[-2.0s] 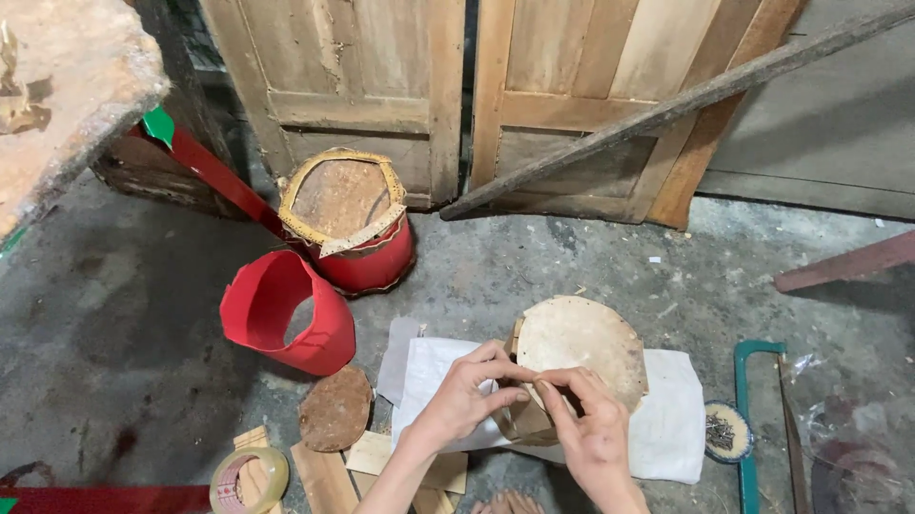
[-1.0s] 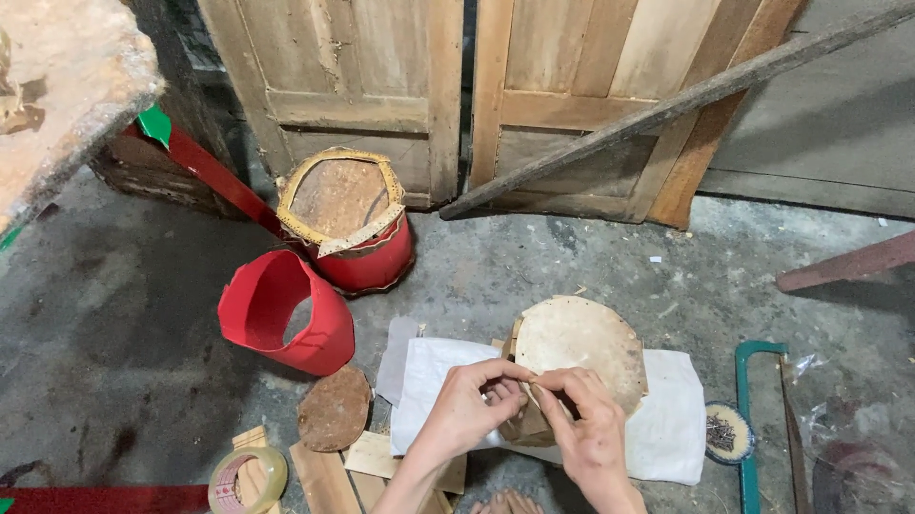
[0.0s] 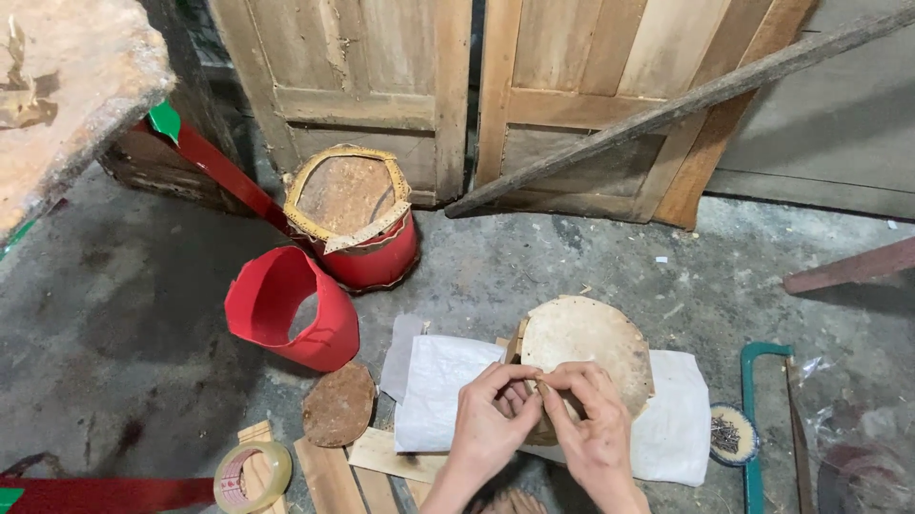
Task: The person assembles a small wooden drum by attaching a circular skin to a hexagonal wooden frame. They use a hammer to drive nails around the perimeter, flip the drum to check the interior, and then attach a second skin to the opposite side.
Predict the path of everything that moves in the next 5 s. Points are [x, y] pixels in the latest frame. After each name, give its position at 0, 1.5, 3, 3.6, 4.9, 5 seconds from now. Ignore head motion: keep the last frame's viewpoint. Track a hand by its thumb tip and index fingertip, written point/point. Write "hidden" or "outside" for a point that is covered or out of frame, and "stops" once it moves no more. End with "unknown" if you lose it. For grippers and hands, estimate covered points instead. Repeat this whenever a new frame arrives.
left hand: [537, 400]/[540, 380] [519, 400]/[540, 369] [521, 396]/[539, 380] [523, 395]/[536, 378] [537, 407]/[533, 397] [538, 407]/[533, 399]

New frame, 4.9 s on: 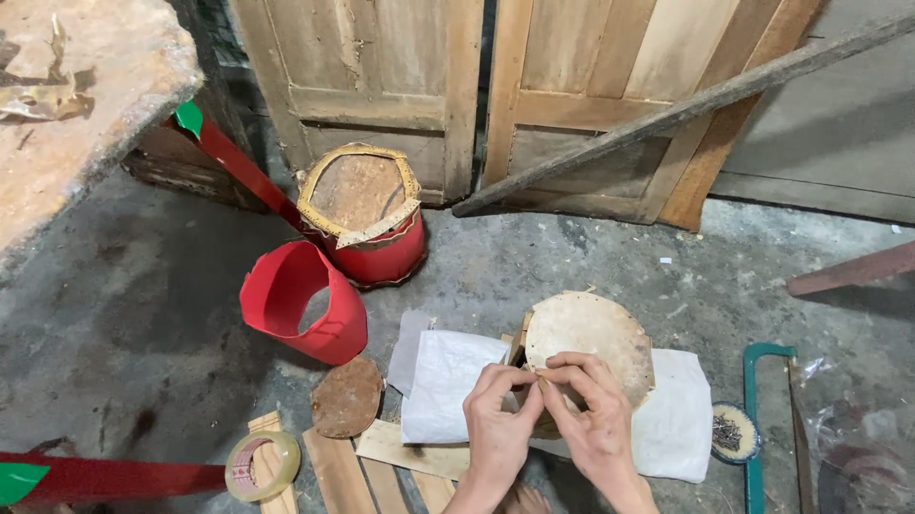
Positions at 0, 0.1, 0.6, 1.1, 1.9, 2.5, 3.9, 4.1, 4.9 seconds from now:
left hand: [539, 392]/[536, 383] [541, 392]/[536, 385] [539, 391]/[536, 387] [516, 386]/[512, 373] [534, 390]/[535, 383] [533, 392]/[536, 384] [533, 388]/[534, 376] [536, 391]/[537, 381] [530, 387]/[527, 378]
right hand: [543, 390]/[542, 383] [543, 392]/[543, 379] [549, 403]/[550, 389] [547, 414]/[548, 397] [547, 417]/[548, 400] [546, 418]/[546, 403] outside [498, 491]/[496, 475] [507, 493]/[505, 476]

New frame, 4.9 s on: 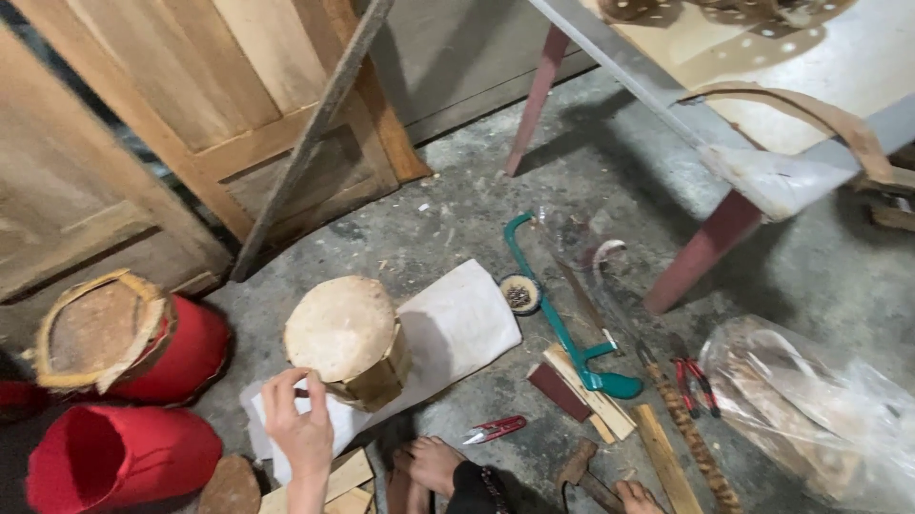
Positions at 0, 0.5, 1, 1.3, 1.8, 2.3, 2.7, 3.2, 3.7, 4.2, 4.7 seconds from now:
small wooden drum with pale skin top: [345, 340] [344, 343] [328, 350] [317, 358] stops
claw hammer with wooden handle: [592, 481] [501, 424] [415, 369] [352, 377] [336, 384] [325, 385] [336, 375] [330, 391] [343, 387] [345, 379] [357, 378]
left hand: [315, 378]/[308, 374] [320, 382]/[312, 375] [313, 388]/[301, 382] [307, 393]/[294, 390] [308, 398]/[299, 393] [312, 396]/[300, 392] [311, 395]/[300, 393] [313, 397]/[299, 391] [312, 396]/[301, 392] [312, 394]/[302, 392] [306, 395]/[292, 391]
right hand: [405, 466]/[398, 456] [415, 468]/[405, 453] [456, 415]/[443, 361] [394, 412]/[376, 357] [379, 417]/[369, 363] [370, 417]/[361, 365] [378, 411]/[376, 361] [376, 419]/[365, 368] [387, 421]/[382, 373] [387, 414]/[384, 366] [398, 413]/[394, 364]

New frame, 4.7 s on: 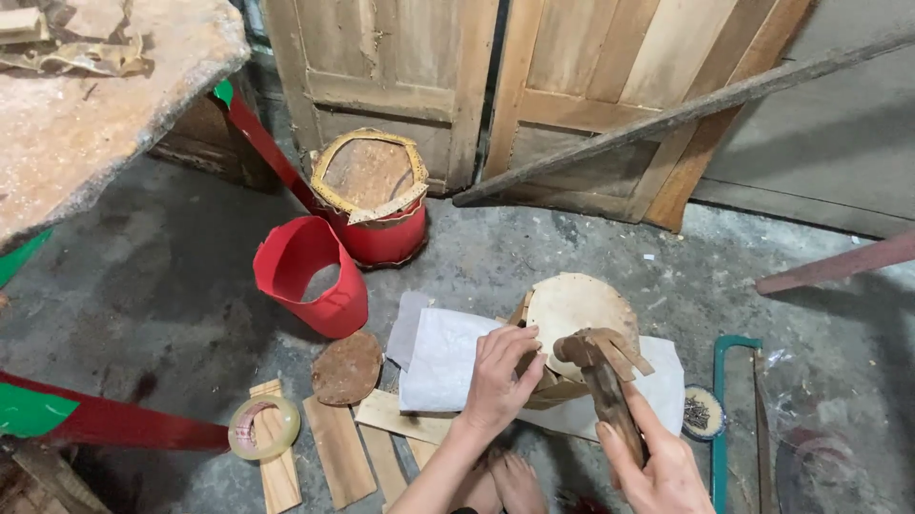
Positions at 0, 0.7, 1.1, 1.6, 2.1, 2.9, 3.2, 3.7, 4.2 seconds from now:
claw hammer with wooden handle: [602, 383] [590, 368] [590, 367] [590, 378] [596, 380] [585, 359] [586, 348] [585, 348] [586, 364]
left hand: [543, 360]/[537, 348] [531, 369]/[537, 338] [532, 368]/[538, 342] [530, 363]/[534, 343] [544, 361]/[537, 343] [543, 361]/[528, 329] [545, 363]/[530, 338] [547, 358]/[538, 342] [545, 359]/[538, 343]
right hand: [607, 438]/[621, 390] [592, 422]/[605, 373] [593, 421]/[607, 373] [593, 430]/[602, 379] [597, 430]/[604, 372] [589, 414]/[597, 361] [591, 395]/[591, 341] [595, 399]/[595, 342] [594, 416]/[599, 360]

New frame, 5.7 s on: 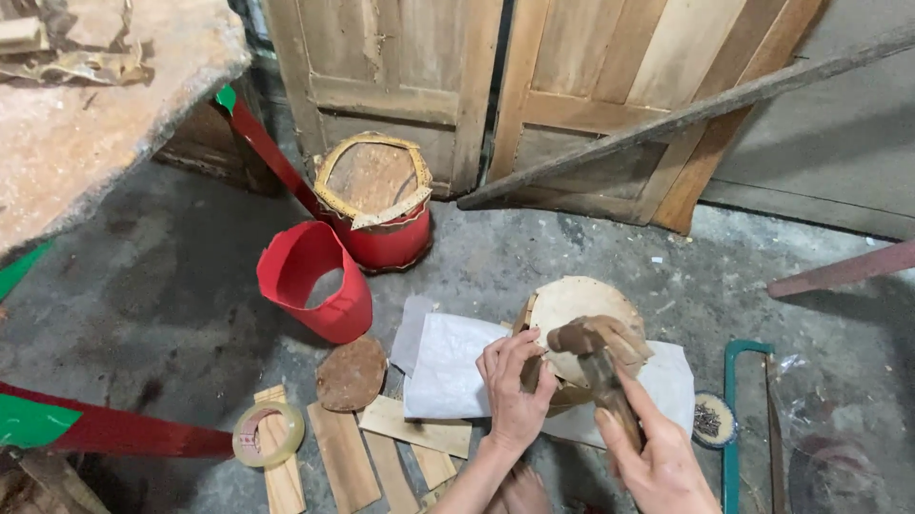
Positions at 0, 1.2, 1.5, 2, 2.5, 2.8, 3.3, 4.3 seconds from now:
claw hammer with wooden handle: [600, 371] [605, 372] [607, 372] [604, 376] [603, 378] [606, 382] [589, 388] [586, 387]
left hand: [553, 368]/[544, 352] [549, 369]/[532, 334] stops
right hand: [606, 424]/[611, 372] [610, 427]/[616, 366] [609, 430]/[620, 367] [604, 431]/[613, 373] [603, 435]/[614, 375] [606, 435]/[614, 379] [593, 442]/[601, 389] [588, 440]/[600, 385]

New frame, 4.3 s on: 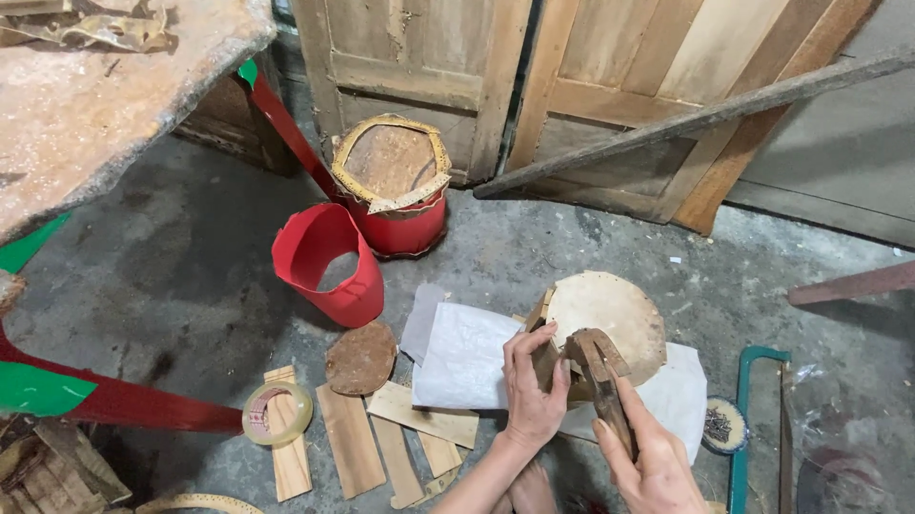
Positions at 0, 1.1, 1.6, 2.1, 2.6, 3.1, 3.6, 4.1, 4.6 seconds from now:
claw hammer with wooden handle: [603, 384] [599, 383] [627, 377] [626, 376] [622, 368] [629, 369] [628, 365] [607, 376] [612, 367]
right hand: [603, 437]/[617, 383] [601, 435]/[618, 384] [627, 429]/[637, 373] [628, 427]/[631, 376] [623, 422]/[633, 368] [633, 412]/[635, 362] [634, 405]/[630, 361] [609, 427]/[615, 376] [615, 423]/[621, 383]

